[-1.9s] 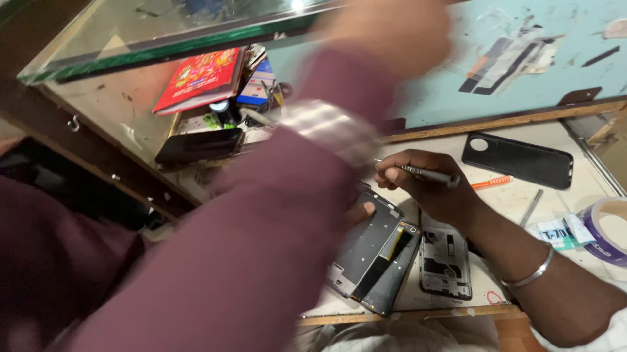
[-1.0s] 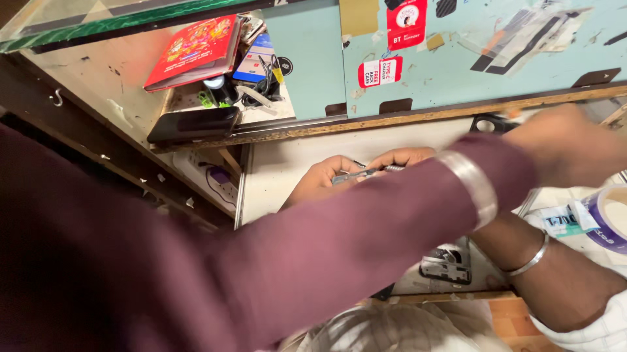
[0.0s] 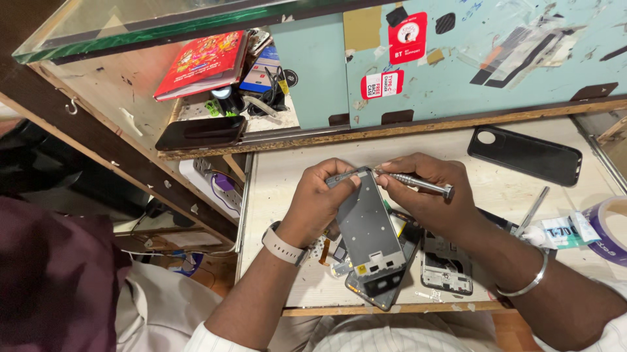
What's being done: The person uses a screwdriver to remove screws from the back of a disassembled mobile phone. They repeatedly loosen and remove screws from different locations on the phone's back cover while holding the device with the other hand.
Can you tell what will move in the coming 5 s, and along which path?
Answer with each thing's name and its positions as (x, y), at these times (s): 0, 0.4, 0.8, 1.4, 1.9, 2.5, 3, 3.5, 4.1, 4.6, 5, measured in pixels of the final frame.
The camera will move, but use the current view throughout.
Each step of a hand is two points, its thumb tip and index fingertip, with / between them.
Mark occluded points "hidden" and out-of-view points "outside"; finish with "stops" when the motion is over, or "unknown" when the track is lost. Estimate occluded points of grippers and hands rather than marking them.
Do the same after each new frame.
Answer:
grey phone display panel: (366, 223) (366, 227) (368, 228) (369, 232) (368, 236) (370, 194) stops
silver precision screwdriver: (414, 183) (419, 175) (422, 172) (417, 182) (415, 177) (415, 167) (406, 197) (403, 192) (408, 186) (406, 192) (406, 191)
left hand: (355, 181)/(356, 183) (360, 182)/(360, 183) (362, 185)/(363, 187) (366, 186)/(367, 189) (370, 191)/(370, 191) (346, 176)/(340, 162) (352, 177)/(352, 172) (355, 179)/(356, 173) (350, 176)/(350, 168) (353, 181)/(355, 177) (353, 183)/(353, 178)
right hand: (383, 183)/(383, 172) (390, 183)/(387, 173) (391, 182)/(390, 172) (387, 195)/(385, 181) (392, 188)/(389, 176) (384, 171)/(380, 168) (385, 191)/(387, 176) (381, 189)/(384, 177) (384, 186)/(386, 174) stops

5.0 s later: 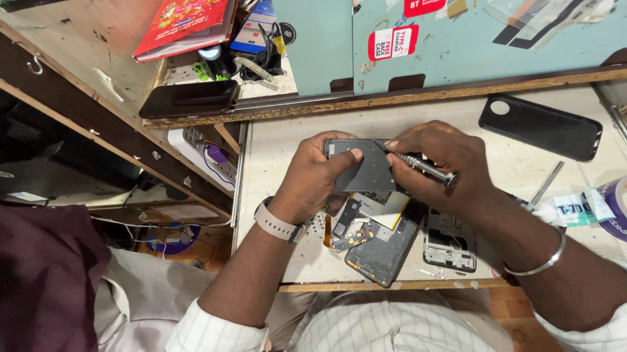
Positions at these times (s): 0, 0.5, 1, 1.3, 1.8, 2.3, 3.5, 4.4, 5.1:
silver precision screwdriver: (418, 164) (426, 159) (415, 165) (428, 158) (426, 160) (429, 156) (407, 170) stops
left hand: (358, 155)/(357, 149) (356, 147)/(357, 141) (363, 155)/(363, 151) (357, 151)/(357, 144) (354, 153)/(355, 148) (355, 152)/(355, 146) (374, 166)/(376, 158) (383, 167)/(384, 155) (381, 165)/(385, 158)
right hand: (395, 163)/(396, 149) (400, 159)/(399, 145) (395, 166)/(395, 154) (403, 162)/(401, 146) (402, 162)/(403, 152) (402, 158)/(401, 143) (382, 172)/(382, 157) (382, 169)/(382, 156) (388, 173)/(386, 160)

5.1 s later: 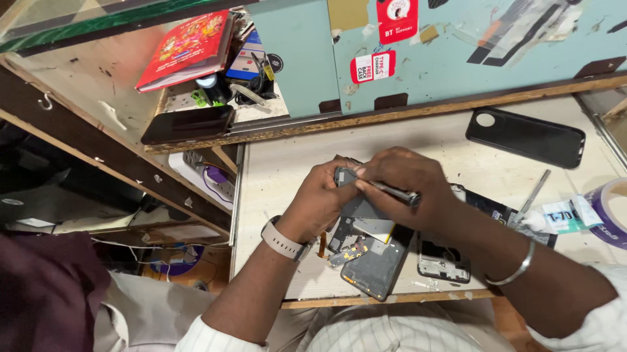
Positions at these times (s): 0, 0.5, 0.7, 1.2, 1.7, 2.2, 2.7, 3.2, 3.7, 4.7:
grey phone display panel: (353, 182) (357, 180) (358, 189) (353, 178) (336, 173) (306, 152) (297, 151) (319, 164) (330, 173) (324, 171)
silver precision screwdriver: (386, 189) (402, 174) (395, 182) (408, 169) (404, 173) (418, 167) (405, 176) (392, 167) (394, 166) (397, 170)
left hand: (363, 183)/(367, 176) (341, 170)/(342, 166) (345, 176)/(348, 173) (335, 167)/(337, 161) (297, 136)/(320, 142) (333, 163)/(336, 142) (324, 160)/(327, 139) (349, 176)/(349, 151) (358, 184)/(361, 157) (354, 178)/(354, 153)
right hand: (367, 191)/(364, 178) (376, 172)/(375, 162) (372, 182)/(370, 170) (381, 170)/(382, 162) (375, 174)/(370, 157) (386, 160)/(387, 145) (371, 171)/(370, 160) (370, 173)/(369, 158) (375, 171)/(372, 159) (375, 176)/(373, 162)

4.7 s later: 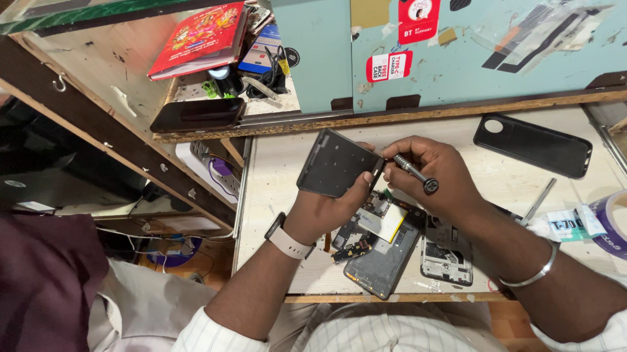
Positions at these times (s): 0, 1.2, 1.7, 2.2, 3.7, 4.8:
grey phone display panel: (339, 166) (347, 172) (347, 177) (329, 157) (327, 157) (344, 166)
left hand: (369, 174)/(371, 150) (373, 183)/(381, 160) (367, 191)/(378, 162) (359, 169)/(360, 145) (358, 166)/(358, 146) (374, 173)/(370, 151)
right hand: (388, 174)/(386, 160) (392, 177)/(387, 166) (386, 174)/(383, 165) (390, 169)/(387, 156) (392, 170)/(392, 157) (392, 169)/(396, 153)

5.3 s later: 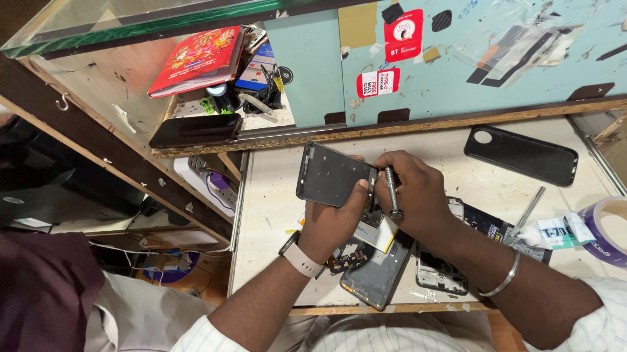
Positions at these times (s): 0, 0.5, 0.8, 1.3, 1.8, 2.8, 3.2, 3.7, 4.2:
grey phone display panel: (335, 177) (293, 159) (303, 160) (310, 162) (318, 169) (305, 164) (291, 163) (303, 163) (327, 177)
silver precision screwdriver: (392, 189) (417, 184) (397, 203) (398, 199) (404, 201) (392, 195) (425, 160) (406, 173) (396, 178)
left hand: (362, 184)/(359, 162) (316, 157)/(323, 139) (320, 162)/(324, 141) (331, 163)/(330, 142) (340, 170)/(339, 150) (325, 164)/(324, 144) (310, 162)/(313, 144) (323, 163)/(325, 146) (348, 182)/(349, 162)
right hand: (380, 178)/(381, 164) (389, 172)/(391, 153) (374, 200)/(374, 183) (375, 195)/(374, 184) (382, 195)/(384, 184) (371, 188)/(371, 173) (409, 148)/(407, 136) (387, 165)/(380, 152) (379, 181)/(377, 178)

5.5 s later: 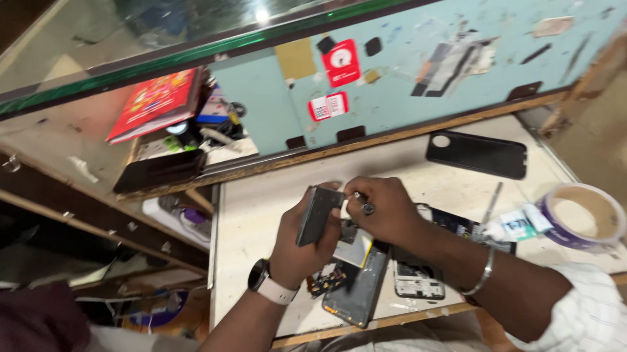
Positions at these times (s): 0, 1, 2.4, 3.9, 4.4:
grey phone display panel: (319, 215) (316, 213) (305, 202) (315, 207) (308, 209)

